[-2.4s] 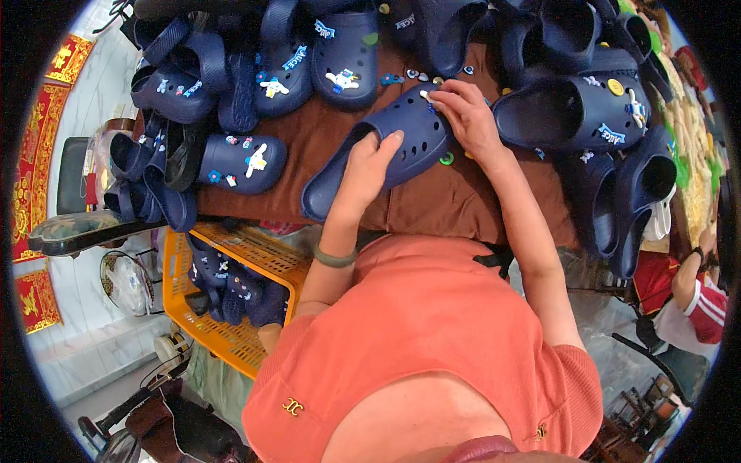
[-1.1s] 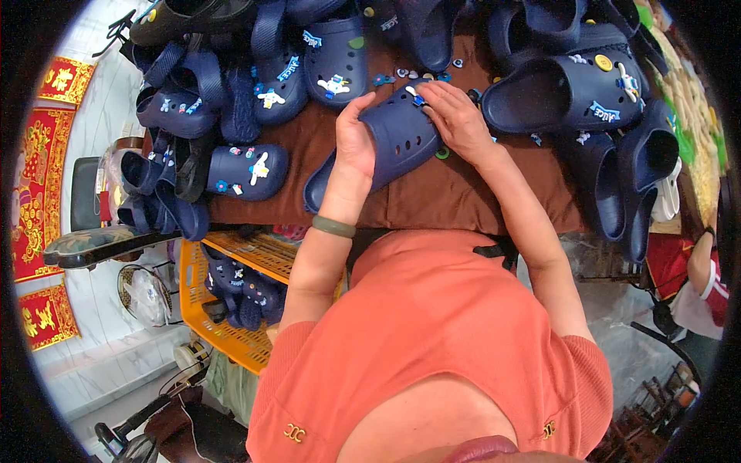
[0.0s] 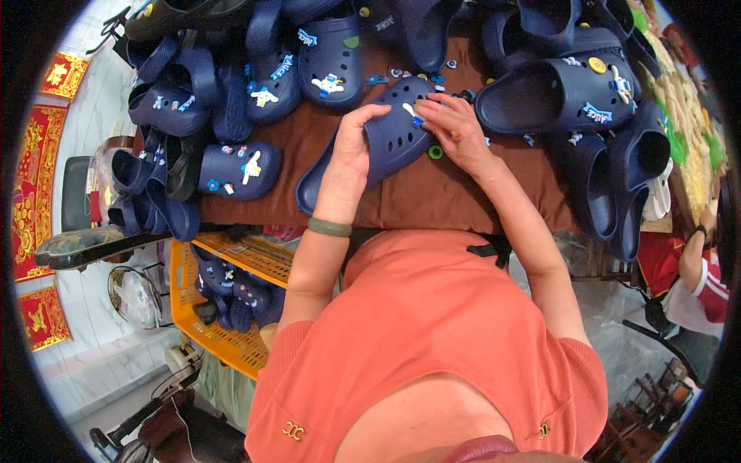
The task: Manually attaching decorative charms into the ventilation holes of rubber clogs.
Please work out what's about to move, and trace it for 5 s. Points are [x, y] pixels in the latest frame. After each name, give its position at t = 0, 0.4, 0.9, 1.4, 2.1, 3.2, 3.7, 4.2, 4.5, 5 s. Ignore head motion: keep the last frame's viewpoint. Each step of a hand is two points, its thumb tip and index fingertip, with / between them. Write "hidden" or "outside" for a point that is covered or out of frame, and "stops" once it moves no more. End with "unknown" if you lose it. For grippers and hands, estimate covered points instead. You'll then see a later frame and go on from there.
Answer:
yellow heart charm: hidden hidden hidden hidden [447, 124] [432, 127] [405, 134] [403, 133] [404, 135] [404, 139]
left hand: [383, 105]/[398, 99] [397, 122]/[405, 110] [407, 137]/[410, 111] [404, 133]/[401, 108] [393, 124]/[391, 109] [399, 139]/[398, 116] [395, 137]/[392, 115] [400, 141]/[400, 121] [400, 141]/[398, 119] [396, 140]/[390, 124]
right hand: [426, 125]/[417, 108] [429, 131]/[421, 108] [425, 125]/[427, 111] [417, 121]/[429, 112] [442, 131]/[428, 109] [426, 132]/[433, 120] [417, 146]/[410, 135] [418, 147]/[410, 136] [417, 148]/[410, 138] [415, 152]/[409, 141]

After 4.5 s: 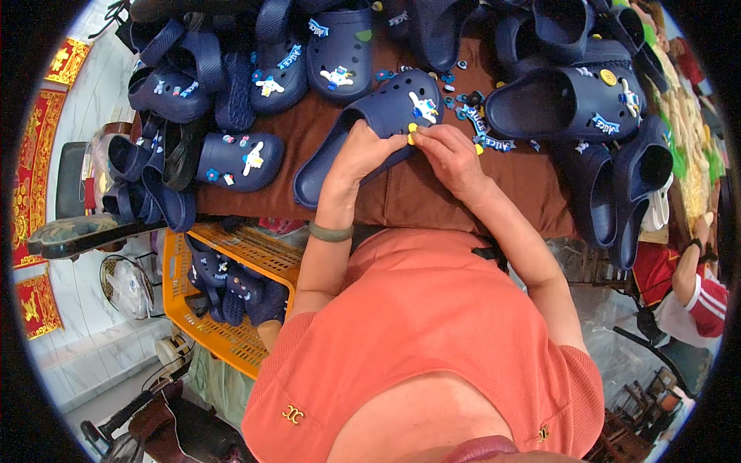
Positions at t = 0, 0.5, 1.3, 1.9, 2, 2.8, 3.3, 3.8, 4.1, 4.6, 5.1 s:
white and blue cartoon charm: [424, 106] [420, 106] [419, 105] [418, 101] [418, 97] [418, 98] [418, 98] [427, 93] stops
yellow heart charm: [411, 133] [412, 137] [398, 129] [398, 121] [399, 120] [390, 126] [392, 124] [406, 118] stops
left hand: [407, 138]/[406, 116] [403, 137]/[397, 121] [401, 137]/[397, 122] [398, 133]/[385, 131] [397, 133]/[387, 131] [396, 136]/[388, 120] [379, 148]/[363, 146] [405, 141]/[389, 127] [390, 153]/[374, 147] [400, 126]/[386, 127] [408, 131]/[401, 123]
right hand: [424, 146]/[417, 136] [421, 150]/[416, 139] [422, 149]/[407, 135] [410, 140]/[399, 128] [408, 136]/[399, 124] [397, 129]/[379, 84] [443, 135]/[446, 104] [459, 150]/[446, 129] [481, 161]/[471, 140] [482, 156]/[483, 142] [471, 158]/[471, 144]

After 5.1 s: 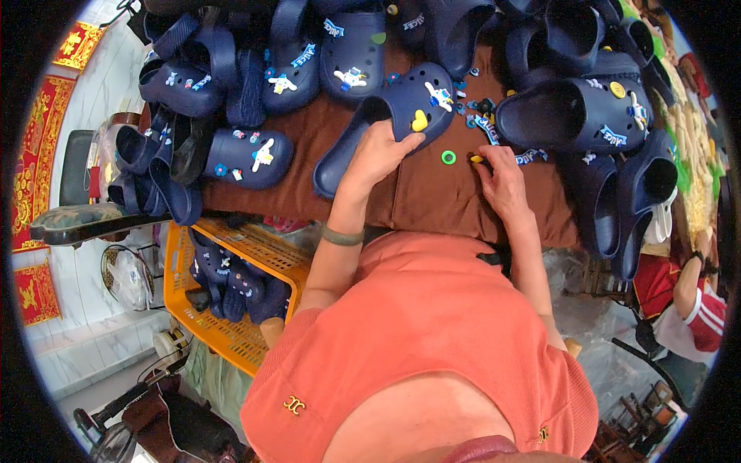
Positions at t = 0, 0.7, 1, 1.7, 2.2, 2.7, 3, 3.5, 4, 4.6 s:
navy rubber clog: [387, 124] [394, 128] [391, 128] [396, 135] [397, 141] stops
white and blue cartoon charm: [439, 96] [448, 108] [446, 109] [453, 124] [461, 140] stops
yellow heart charm: [419, 120] [421, 130] [420, 130] [424, 143] [428, 155] stops
small yellow square charm: [476, 159] [476, 156] [470, 146] [467, 119] [459, 102] [456, 107] [454, 106] [462, 111] hidden hidden
left hand: [420, 135]/[413, 126] [413, 154]/[414, 138] [417, 146]/[420, 127] [417, 157]/[421, 143] [418, 170]/[424, 157] [419, 168]/[428, 154] [418, 169]/[427, 154] [419, 170]/[426, 158] [418, 168]/[424, 156] [416, 169]/[425, 152]
right hand: [481, 164]/[481, 150] [481, 164]/[482, 148] [472, 153]/[473, 137] [468, 128]/[470, 114] [468, 109]/[461, 93] [468, 122]/[462, 93] [466, 126]/[464, 96] [461, 104]/[463, 97] [452, 102]/[458, 95] [444, 105]/[443, 98]

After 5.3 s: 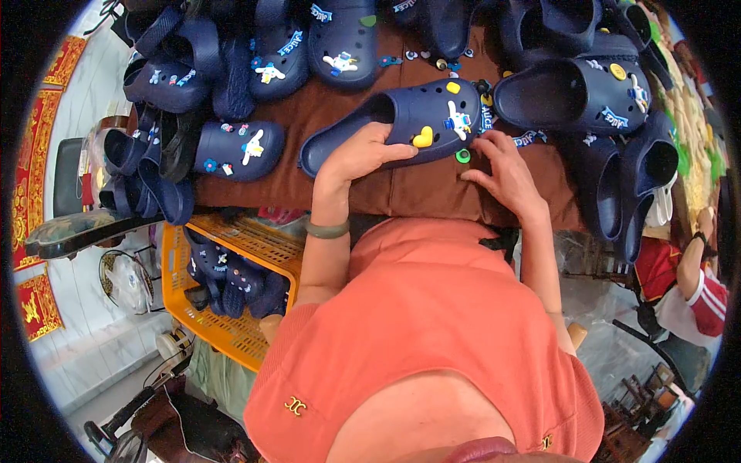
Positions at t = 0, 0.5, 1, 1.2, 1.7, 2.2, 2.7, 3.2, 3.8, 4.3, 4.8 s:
yellow heart charm: [423, 137] [424, 137] [424, 137] [427, 137] [426, 137] [426, 141] stops
green round charm: [463, 156] [461, 154] [472, 127] [442, 79] [415, 80] [400, 90] [408, 99] [404, 99] [406, 94] stops
left hand: [415, 152]/[421, 138] [415, 152]/[420, 140] [416, 152]/[421, 140] [417, 151]/[420, 143] [418, 151]/[420, 145] [399, 95]/[403, 109] [404, 101]/[409, 114] [411, 104]/[416, 123] [420, 117]/[430, 113] stops
right hand: [473, 161]/[480, 146] [469, 160]/[478, 147] [486, 133]/[480, 120] [459, 84]/[449, 74] [431, 80]/[424, 74] [416, 91]/[407, 81] [421, 104]/[416, 92] [421, 103]/[419, 95] [494, 122]/[497, 117] [489, 166]/[490, 147] [505, 154]/[502, 138]

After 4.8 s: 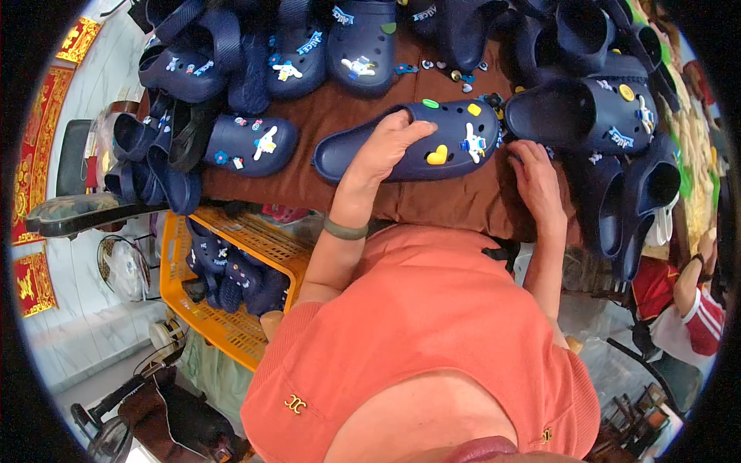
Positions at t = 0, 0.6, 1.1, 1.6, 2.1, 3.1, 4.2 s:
navy rubber clog: [409, 141] [391, 133] [390, 134] [392, 131] [391, 130] [140, 69] hidden
navy clog with Alice charm: [581, 115] [581, 115] [581, 115] [581, 115] [581, 115] [581, 115] [590, 99]
white and blue cartoon charm: [472, 142] [449, 129] [450, 127] [445, 123] [449, 130] hidden hidden
yellow heart charm: [437, 155] [415, 150] [415, 147] [410, 141] [413, 152] hidden hidden
small yellow square charm: [474, 109] [447, 92] [447, 92] [442, 92] [446, 94] hidden hidden
green round charm: [431, 103] [400, 97] [401, 96] [395, 93] [398, 100] hidden hidden
left hand: [433, 124]/[442, 121] [404, 126]/[409, 117] [402, 122]/[403, 125] [395, 110]/[400, 114] [399, 177]/[399, 144] [143, 67]/[148, 63] [313, 33]/[310, 31]
right hand: [512, 166]/[510, 151] [507, 158]/[507, 138] [487, 148]/[488, 132] [485, 146]/[484, 132] [486, 149]/[482, 129] [486, 147]/[484, 131] [593, 118]/[601, 92]

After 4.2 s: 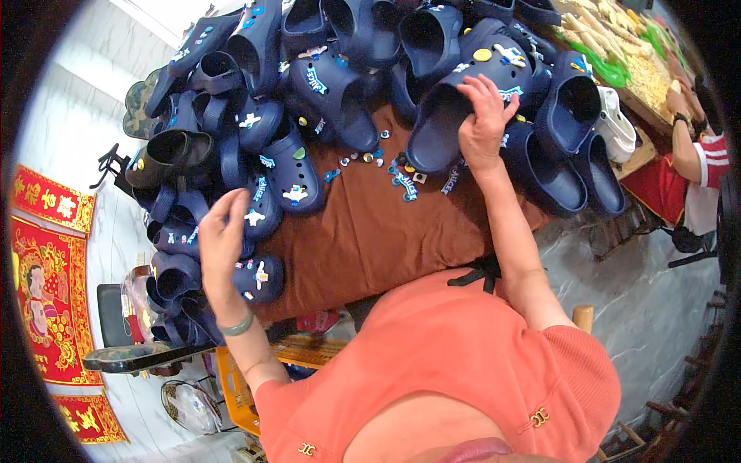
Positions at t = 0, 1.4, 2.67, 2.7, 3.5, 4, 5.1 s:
navy clog with Alice charm: [472, 95] [383, 225] [377, 228] [377, 227] [378, 221] stops
yellow round charm: [482, 54] [384, 177] hidden hidden [336, 171] stops
small white charm: [461, 67] [363, 189] [361, 192] [362, 191] hidden hidden [361, 161]
left hand: [242, 197]/[244, 193] [350, 182]/[365, 183] [358, 197]/[371, 197] [358, 196]/[371, 197] [337, 189]/[362, 186] [335, 187]/[364, 199] [343, 189]/[364, 206]
right hand: [475, 112]/[460, 88] [390, 176]/[389, 168] [358, 169]/[375, 161] [356, 172]/[371, 163] [345, 188]/[354, 182] [347, 188]/[359, 184] [357, 172]/[367, 169]

